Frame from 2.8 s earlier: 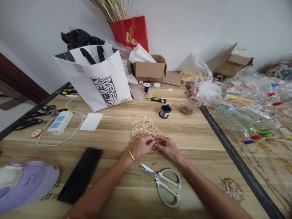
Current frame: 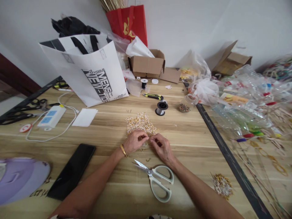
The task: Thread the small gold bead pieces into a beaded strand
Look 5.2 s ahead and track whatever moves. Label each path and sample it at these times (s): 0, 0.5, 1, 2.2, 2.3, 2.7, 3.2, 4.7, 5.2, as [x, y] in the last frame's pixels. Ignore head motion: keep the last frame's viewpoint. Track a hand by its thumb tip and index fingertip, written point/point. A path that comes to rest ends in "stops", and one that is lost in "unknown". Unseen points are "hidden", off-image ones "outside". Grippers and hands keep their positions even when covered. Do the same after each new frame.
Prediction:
left hand: [149, 138]/[147, 140] [149, 138]/[148, 140] [147, 137]/[147, 139] [148, 144]/[147, 146] [148, 144]/[147, 146] [149, 142]/[148, 144] [148, 138]/[149, 139] [153, 139]/[153, 141] [150, 138]/[151, 140]
right hand: [152, 140]/[150, 143] [151, 141]/[150, 143] [154, 139]/[153, 140] [156, 141]/[155, 143] stops

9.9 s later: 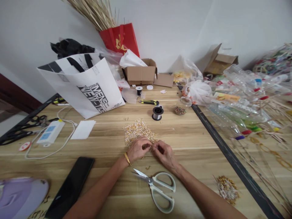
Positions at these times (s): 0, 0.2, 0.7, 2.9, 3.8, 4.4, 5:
left hand: [151, 146]/[153, 148] [151, 146]/[153, 148] [151, 147]/[153, 148] [163, 161]/[163, 162] [163, 161]/[162, 162] [155, 151]/[155, 154] [150, 146]/[148, 146]

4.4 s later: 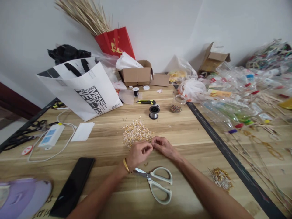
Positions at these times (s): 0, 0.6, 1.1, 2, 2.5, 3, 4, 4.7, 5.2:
left hand: [152, 148]/[152, 151] [147, 144]/[145, 144] [148, 145]/[147, 146] [148, 147]/[147, 146] stops

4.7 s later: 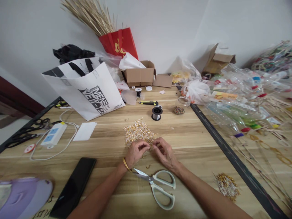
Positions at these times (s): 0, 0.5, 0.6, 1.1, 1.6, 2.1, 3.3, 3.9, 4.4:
left hand: [150, 147]/[151, 149] [150, 147]/[151, 150] [150, 146]/[150, 149] [150, 147]/[150, 149] [150, 147]/[150, 149] [150, 146]/[150, 149] [151, 153]/[151, 155] [150, 154]/[152, 156] [152, 151]/[151, 153]
right hand: [154, 147]/[153, 145] [153, 150]/[152, 150] [154, 150]/[155, 152] [152, 150]/[151, 150] [153, 148]/[151, 149] [153, 148]/[151, 149] [157, 141]/[157, 143] stops

